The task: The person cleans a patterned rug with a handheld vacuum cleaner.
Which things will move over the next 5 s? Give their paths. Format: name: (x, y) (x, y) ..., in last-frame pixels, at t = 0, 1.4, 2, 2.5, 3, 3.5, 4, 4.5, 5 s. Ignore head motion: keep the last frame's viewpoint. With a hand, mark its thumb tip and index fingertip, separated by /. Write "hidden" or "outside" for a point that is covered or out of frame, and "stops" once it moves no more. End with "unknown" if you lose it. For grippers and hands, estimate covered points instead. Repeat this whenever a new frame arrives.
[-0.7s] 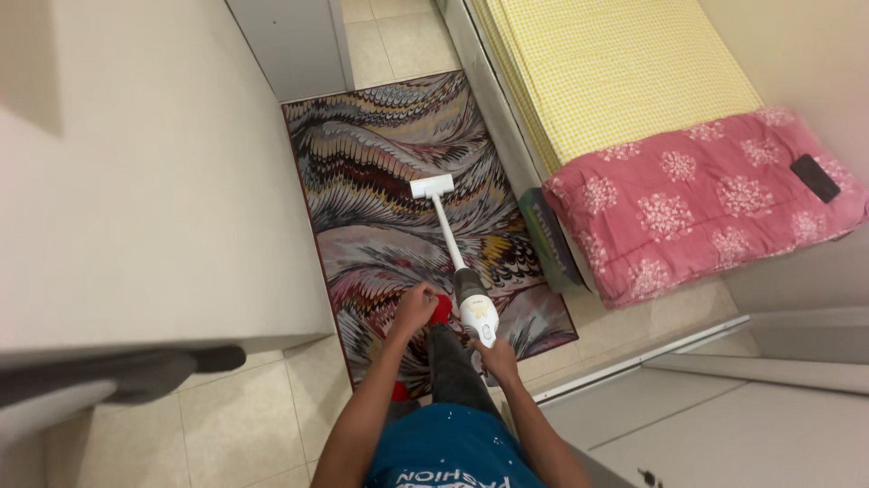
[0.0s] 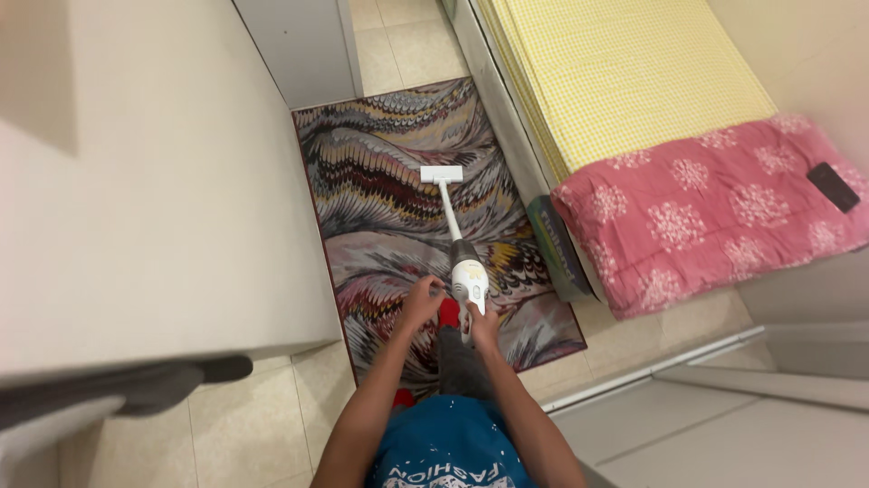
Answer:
white stick vacuum cleaner: (462, 251) (469, 256) (468, 260) (497, 189) (504, 165) (503, 232) (472, 300) (481, 287) (514, 205)
left hand: (444, 290)/(440, 285) (439, 291)/(436, 288) (433, 297)/(431, 293) (464, 240)/(461, 240) (475, 228)/(472, 227) (472, 259)/(469, 259) (435, 323)/(434, 319) (443, 309)/(441, 307) (473, 261)/(471, 259)
right hand: (468, 300)/(467, 309) (471, 306)/(471, 317) (470, 306)/(470, 318) (502, 229)/(504, 242) (512, 205)/(516, 219) (508, 280)/(506, 290) (472, 355)/(472, 368) (482, 339)/(484, 349) (518, 246)/(519, 252)

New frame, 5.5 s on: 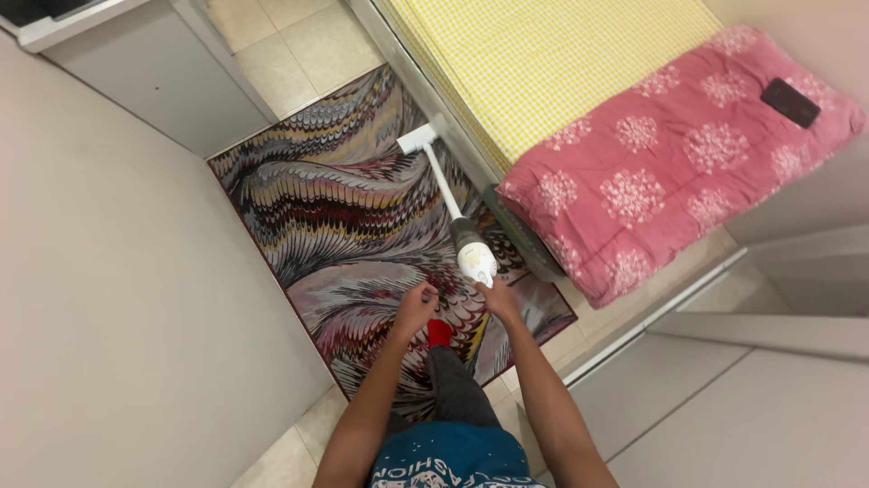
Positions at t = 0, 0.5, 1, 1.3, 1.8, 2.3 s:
white stick vacuum cleaner: (464, 232) (432, 359) (420, 407) (442, 345) (466, 257) (456, 300)
left hand: (436, 296)/(434, 294) (390, 402)/(390, 395) (378, 437)/(380, 432) (405, 384)/(404, 379) (434, 332)/(433, 328) (427, 349)/(425, 344)
right hand: (474, 282)/(485, 284) (435, 422)/(437, 429) (429, 472)/(432, 483) (454, 406)/(457, 415) (475, 311)/(478, 317) (466, 367)/(468, 368)

